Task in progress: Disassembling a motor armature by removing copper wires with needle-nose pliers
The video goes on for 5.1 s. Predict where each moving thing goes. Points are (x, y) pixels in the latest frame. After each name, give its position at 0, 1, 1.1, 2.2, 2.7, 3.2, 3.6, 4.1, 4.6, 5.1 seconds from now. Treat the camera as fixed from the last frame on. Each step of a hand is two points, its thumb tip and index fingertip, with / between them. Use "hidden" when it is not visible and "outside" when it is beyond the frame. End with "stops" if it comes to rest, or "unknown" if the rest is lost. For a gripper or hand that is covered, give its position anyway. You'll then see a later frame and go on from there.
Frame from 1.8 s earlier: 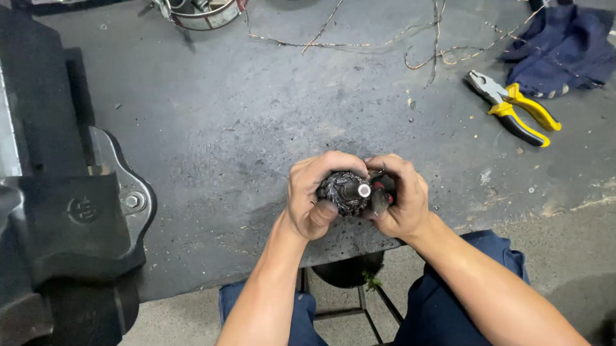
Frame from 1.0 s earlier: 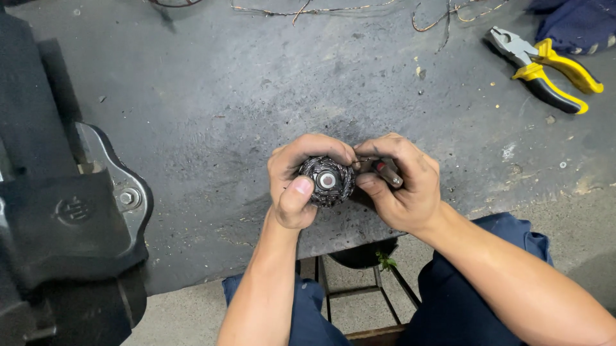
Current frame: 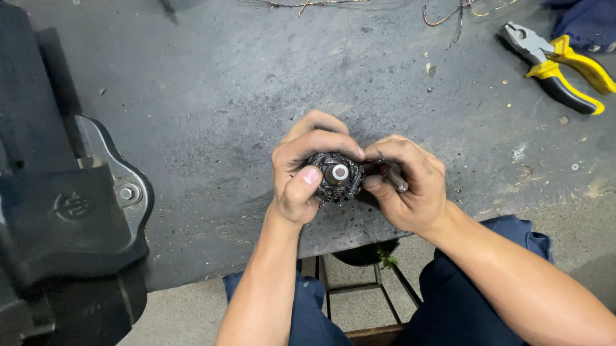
motor armature: (335, 177) (335, 172) (335, 172) (334, 166) (333, 162) (335, 155) (338, 152) (341, 151) (343, 160) (342, 162)
needle-nose pliers: (393, 177) (394, 169) (394, 170) (390, 172) (392, 168) (397, 160) (401, 147) (409, 144) (410, 160) (404, 160)
left hand: (316, 177)/(361, 155) (315, 169)/(362, 144) (314, 169)/(361, 143) (310, 154)/(352, 128) (306, 150)/(352, 131) (307, 153)/(352, 120) (326, 167)/(338, 98) (327, 167)/(349, 111) (324, 178)/(357, 131) (323, 177)/(357, 131)
right hand: (365, 177)/(365, 160) (367, 175)/(369, 157) (365, 175)/(368, 155) (358, 175)/(363, 155) (360, 171)/(366, 151) (364, 161)/(368, 143) (366, 152)/(368, 135) (369, 151)/(372, 131) (370, 166)/(377, 146) (373, 167)/(376, 146)

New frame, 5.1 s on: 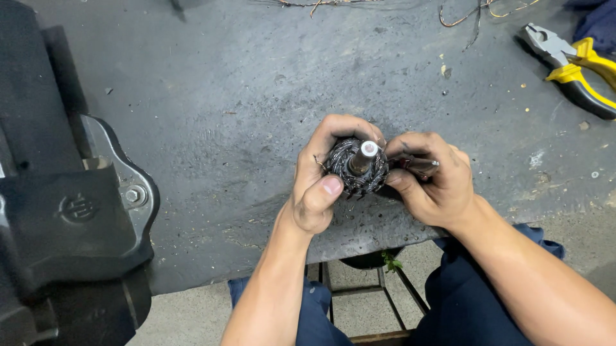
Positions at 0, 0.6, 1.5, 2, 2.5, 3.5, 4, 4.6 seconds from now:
motor armature: (356, 167) (356, 166) (368, 158) (368, 161) (367, 163) (371, 166) stops
needle-nose pliers: (418, 165) (417, 164) (414, 141) (413, 141) (413, 144) (416, 138) (416, 141) (416, 145)
left hand: (337, 184)/(371, 135) (341, 189)/(372, 137) (361, 195)/(371, 125) (374, 200)/(370, 128) (372, 199)/(371, 129) (389, 199)/(369, 135) (386, 203)/(370, 136) (377, 204)/(370, 136)
right hand: (386, 173)/(389, 150) (388, 171)/(390, 150) (402, 155)/(394, 130) (401, 158)/(392, 129) (401, 159)/(392, 130) (404, 153)/(389, 128) (403, 159)/(392, 135) (400, 161)/(391, 134)

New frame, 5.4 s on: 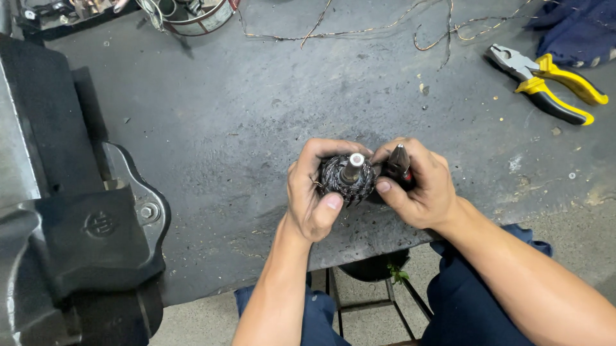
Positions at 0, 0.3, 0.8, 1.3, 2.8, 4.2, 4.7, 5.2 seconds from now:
motor armature: (347, 178) (347, 180) (345, 182) (345, 180) (343, 188) (315, 186) (317, 186) (326, 193)
needle-nose pliers: (398, 166) (398, 171) (398, 174) (396, 172) (394, 236) (372, 232) (372, 232) (367, 248)
left hand: (340, 200)/(354, 151) (342, 207)/(354, 154) (338, 205)/(354, 158) (341, 205)/(352, 158) (326, 201)/(341, 168) (278, 177)/(311, 164) (281, 175)/(316, 163) (299, 178)/(330, 170)
right hand: (377, 179)/(377, 158) (374, 183)/(376, 161) (372, 186)/(374, 168) (372, 184)/(374, 165) (393, 262)/(376, 234) (368, 253)/(363, 240) (369, 254)/(360, 236) (368, 266)/(346, 268)

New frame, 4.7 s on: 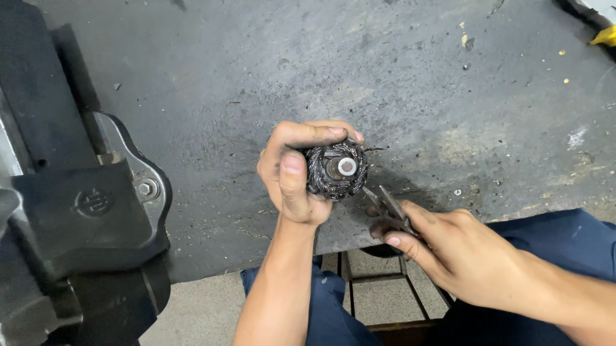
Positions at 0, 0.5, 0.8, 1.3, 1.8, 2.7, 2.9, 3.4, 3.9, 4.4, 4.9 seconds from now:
motor armature: (336, 169) (347, 178) (346, 177) (355, 182) (309, 143) (245, 145) (246, 151) (303, 173) (347, 147) (390, 138) (286, 108)
needle-nose pliers: (397, 218) (392, 238) (399, 243) (416, 247) (374, 251) outside (438, 200) (379, 244) (441, 185) (552, 195) (407, 320)
long copper wire strand: hidden hidden hidden hidden (329, 206) hidden hidden (391, 179) (427, 111) (573, 114) (345, 221)
left hand: (293, 156)/(335, 141) (315, 160)/(352, 149) (315, 158)/(354, 148) (326, 161)/(366, 153) (267, 117)/(298, 114) (235, 126)/(245, 112) (231, 132)/(236, 116) (249, 140)/(293, 135) (345, 151)/(350, 105) (437, 154)/(385, 110) (240, 73)/(284, 83)
right hand: (392, 243)/(382, 222) (393, 261)/(367, 259) (400, 266)/(375, 264) (431, 268)/(386, 286) (375, 276)/(375, 247) outside (433, 227)/(411, 232) (392, 254)/(370, 264) (455, 166)/(444, 211) (590, 209)/(531, 239) (411, 340)/(412, 330)

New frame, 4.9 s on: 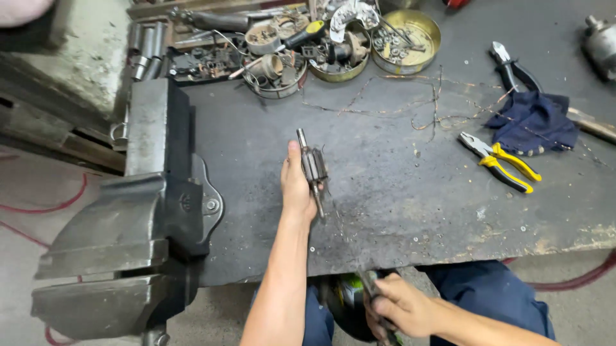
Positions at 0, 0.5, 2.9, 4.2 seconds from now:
motor armature: (313, 167) (315, 187) (318, 168) (382, 218)
needle-nose pliers: (375, 300) (472, 227) (595, 319) outside
left hand: (293, 144)/(314, 154) (299, 162)/(317, 165) (296, 147)/(326, 156) (364, 192)/(392, 202)
right hand: (377, 303)/(379, 317) (481, 224)/(465, 245) outside/(606, 336) outside

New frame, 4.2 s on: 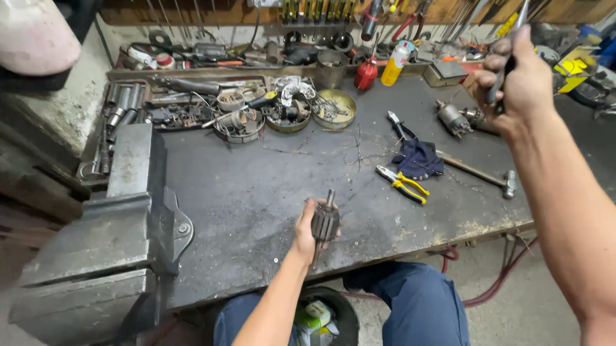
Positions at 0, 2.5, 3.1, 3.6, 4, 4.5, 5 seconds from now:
motor armature: (324, 222) (293, 198) (301, 203) (308, 201) (316, 207) (335, 219) (312, 205)
needle-nose pliers: (511, 50) hidden (368, 294) (329, 237) (354, 214) (370, 211) (341, 253)
long copper wire strand: hidden hidden hidden (360, 205) (377, 198) (398, 189) (395, 237)
left hand: (310, 202)/(331, 210) (279, 183)/(299, 183) (289, 189)/(303, 187) (299, 190)/(310, 189) (328, 203)/(325, 201) (339, 202)/(339, 207) (319, 192)/(311, 193)

